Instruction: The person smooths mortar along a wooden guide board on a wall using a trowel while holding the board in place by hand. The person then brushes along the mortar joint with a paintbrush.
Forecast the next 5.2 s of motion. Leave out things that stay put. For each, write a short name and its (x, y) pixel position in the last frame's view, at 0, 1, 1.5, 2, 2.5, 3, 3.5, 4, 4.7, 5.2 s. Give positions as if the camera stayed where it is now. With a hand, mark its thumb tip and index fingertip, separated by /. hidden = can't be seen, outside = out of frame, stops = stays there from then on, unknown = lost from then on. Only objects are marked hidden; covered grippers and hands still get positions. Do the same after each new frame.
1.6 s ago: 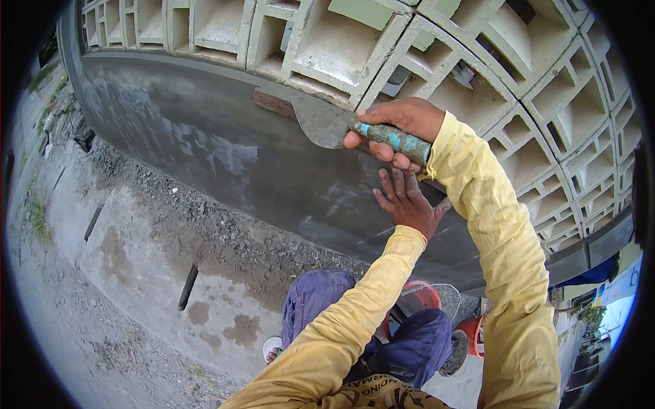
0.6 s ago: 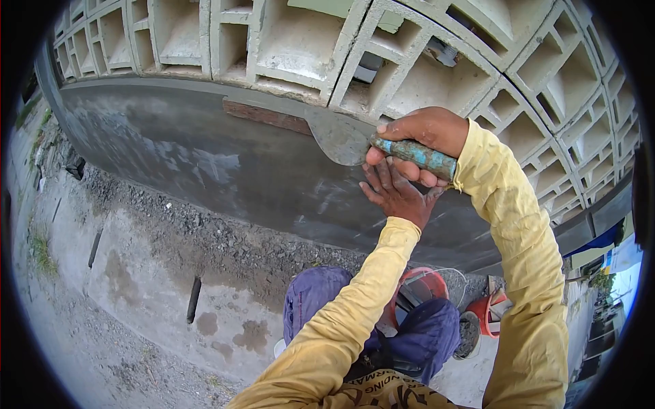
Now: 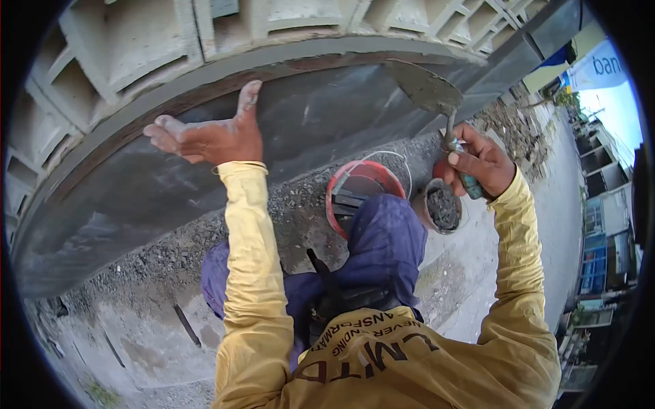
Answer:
metal trowel with blue handle: (442, 104) (446, 201) (466, 190) (354, 115) (101, 182) (87, 166) (95, 153) (78, 169) (80, 204) (74, 179)
left hand: (259, 85)/(162, 118) (235, 89)/(152, 125) (215, 103)/(161, 114) (250, 85)/(152, 123) (256, 97)/(192, 100) (244, 92)/(154, 120) (249, 90)/(156, 121) (249, 88)/(158, 121) (249, 90)/(157, 123) (249, 92)/(167, 117)
right hand: (451, 156)/(448, 149) (447, 221)/(443, 206) (465, 211)/(469, 203) (377, 184)/(379, 164) (114, 182)/(142, 169) (83, 151)/(116, 149) (85, 130)/(120, 130) (69, 154)/(102, 151) (63, 178)/(96, 171) (70, 177)/(100, 160)

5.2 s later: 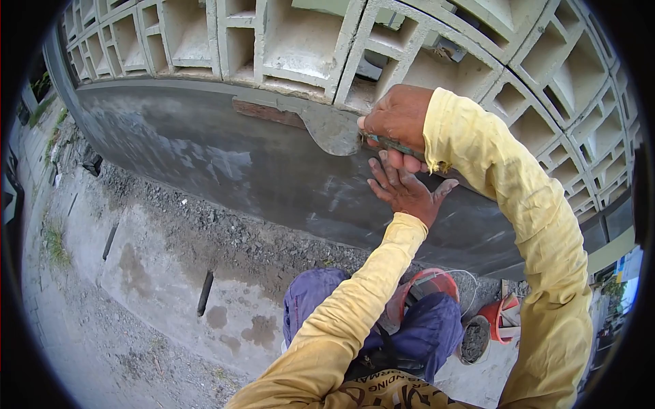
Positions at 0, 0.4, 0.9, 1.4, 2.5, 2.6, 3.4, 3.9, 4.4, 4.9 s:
metal trowel with blue handle: (349, 134) (441, 174) (321, 133) (273, 112) (451, 181) (463, 185) (472, 179) (474, 191) (465, 192) (485, 192)
right hand: (359, 132)/(381, 148) (468, 170)/(469, 190) (338, 129)/(358, 146) (284, 113)/(307, 120) (473, 176)/(474, 196) (486, 183)/(484, 201) (494, 195)/(491, 192) (501, 198)/(496, 210) (486, 204)/(481, 216) (474, 229)/(485, 212)

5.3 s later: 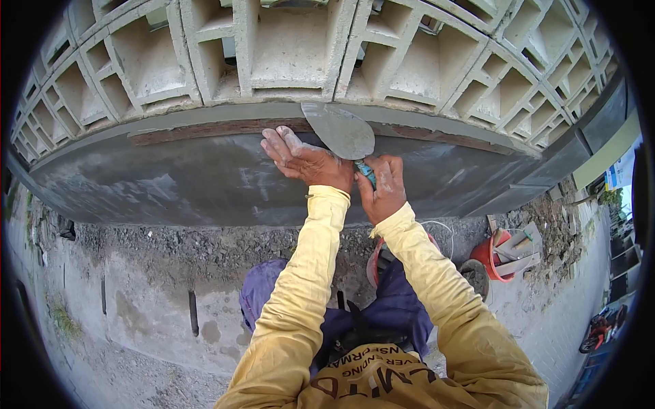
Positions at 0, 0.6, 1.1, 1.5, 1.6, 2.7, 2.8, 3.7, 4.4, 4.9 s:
metal trowel with blue handle: (353, 142) (363, 136) (366, 155) (368, 139) (362, 133) (355, 126) (351, 127) (317, 123) (453, 145) (526, 217)
left hand: (344, 138)/(282, 129) (360, 141)/(280, 130) (351, 135)/(282, 140) (347, 143)/(279, 131) (349, 142)/(280, 130) (358, 138)/(281, 130) (357, 137)/(281, 129) (361, 140)/(286, 132) (366, 135)/(285, 131) (360, 133)/(290, 129)
right hand: (361, 177)/(369, 159) (380, 188)/(381, 172) (398, 179)/(399, 166) (407, 140)/(402, 124) (396, 133)/(394, 118) (382, 115)/(385, 111) (376, 116)/(381, 114) (343, 116)/(351, 112) (478, 143)/(479, 143) (529, 238)/(529, 239)

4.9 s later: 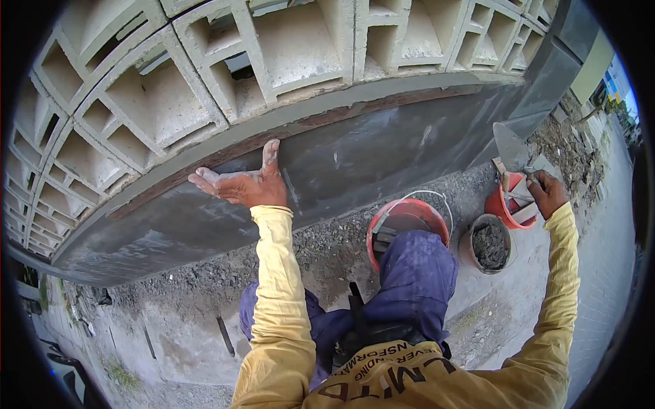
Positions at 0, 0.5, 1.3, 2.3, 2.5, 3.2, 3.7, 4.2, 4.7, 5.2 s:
metal trowel with blue handle: (519, 161) (506, 248) (498, 250) (477, 105) (478, 108) (502, 121) (492, 106) (486, 112) (490, 94) (473, 93)
left hand: (274, 141)/(200, 170) (250, 145)/(199, 170) (257, 150)/(199, 166) (274, 138)/(202, 168) (275, 138)/(204, 168) (274, 139)/(202, 169) (271, 141)/(198, 168) (274, 138)/(200, 169) stops
right hand: (529, 186)/(530, 187) (513, 266)/(516, 258) (501, 265)/(505, 258) (488, 119)/(477, 123) (490, 123)/(480, 128) (515, 122)/(509, 136) (498, 101)/(500, 119) (497, 101)/(501, 122) (497, 82)/(500, 102) (479, 82)/(484, 105)

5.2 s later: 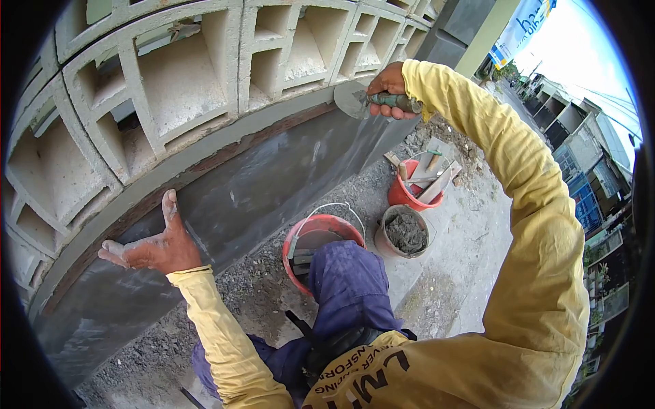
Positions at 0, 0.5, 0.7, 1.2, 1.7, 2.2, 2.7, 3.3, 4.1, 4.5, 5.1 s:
metal trowel with blue handle: (360, 101) (335, 118) (316, 131) (304, 137) (373, 104) (340, 128) (327, 115) (270, 146) (362, 110) (263, 191) (227, 178)
right hand: (366, 89)/(373, 110) (339, 107)/(350, 129) (326, 118)/(339, 141) (320, 123)/(327, 134) (388, 92)/(390, 100) (366, 107)/(369, 117) (344, 97)/(352, 105) (296, 122)/(306, 128) (392, 104)/(391, 119) (297, 196)/(284, 209) (264, 167)/(269, 158)

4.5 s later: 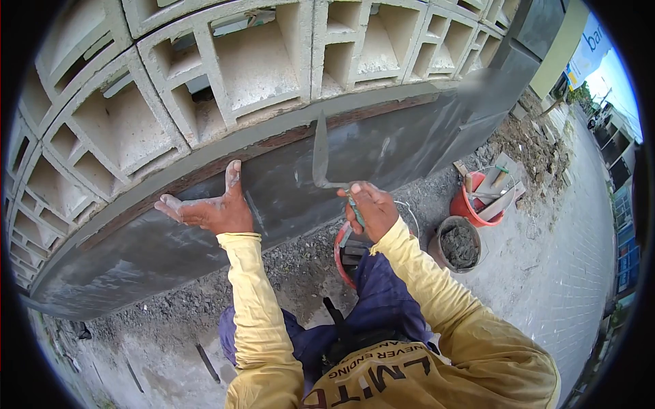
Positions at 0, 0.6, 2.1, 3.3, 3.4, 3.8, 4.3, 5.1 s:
metal trowel with blue handle: (324, 175) (291, 156) (492, 191) (473, 242) (479, 228) (343, 173) (246, 169) (219, 165)
left hand: (237, 163)/(174, 193) (237, 163)/(162, 197) (220, 171)/(170, 187) (231, 162)/(166, 193) (232, 162)/(170, 191) (237, 165)/(161, 199) (229, 171)/(161, 202) (235, 172)/(163, 201)
right hand: (356, 185)/(342, 195) (325, 151)/(333, 143) (496, 212)/(501, 210) (474, 257)/(479, 249) (474, 245)/(480, 236) (386, 199)/(384, 178) (268, 162)/(285, 152) (227, 151)/(255, 149)

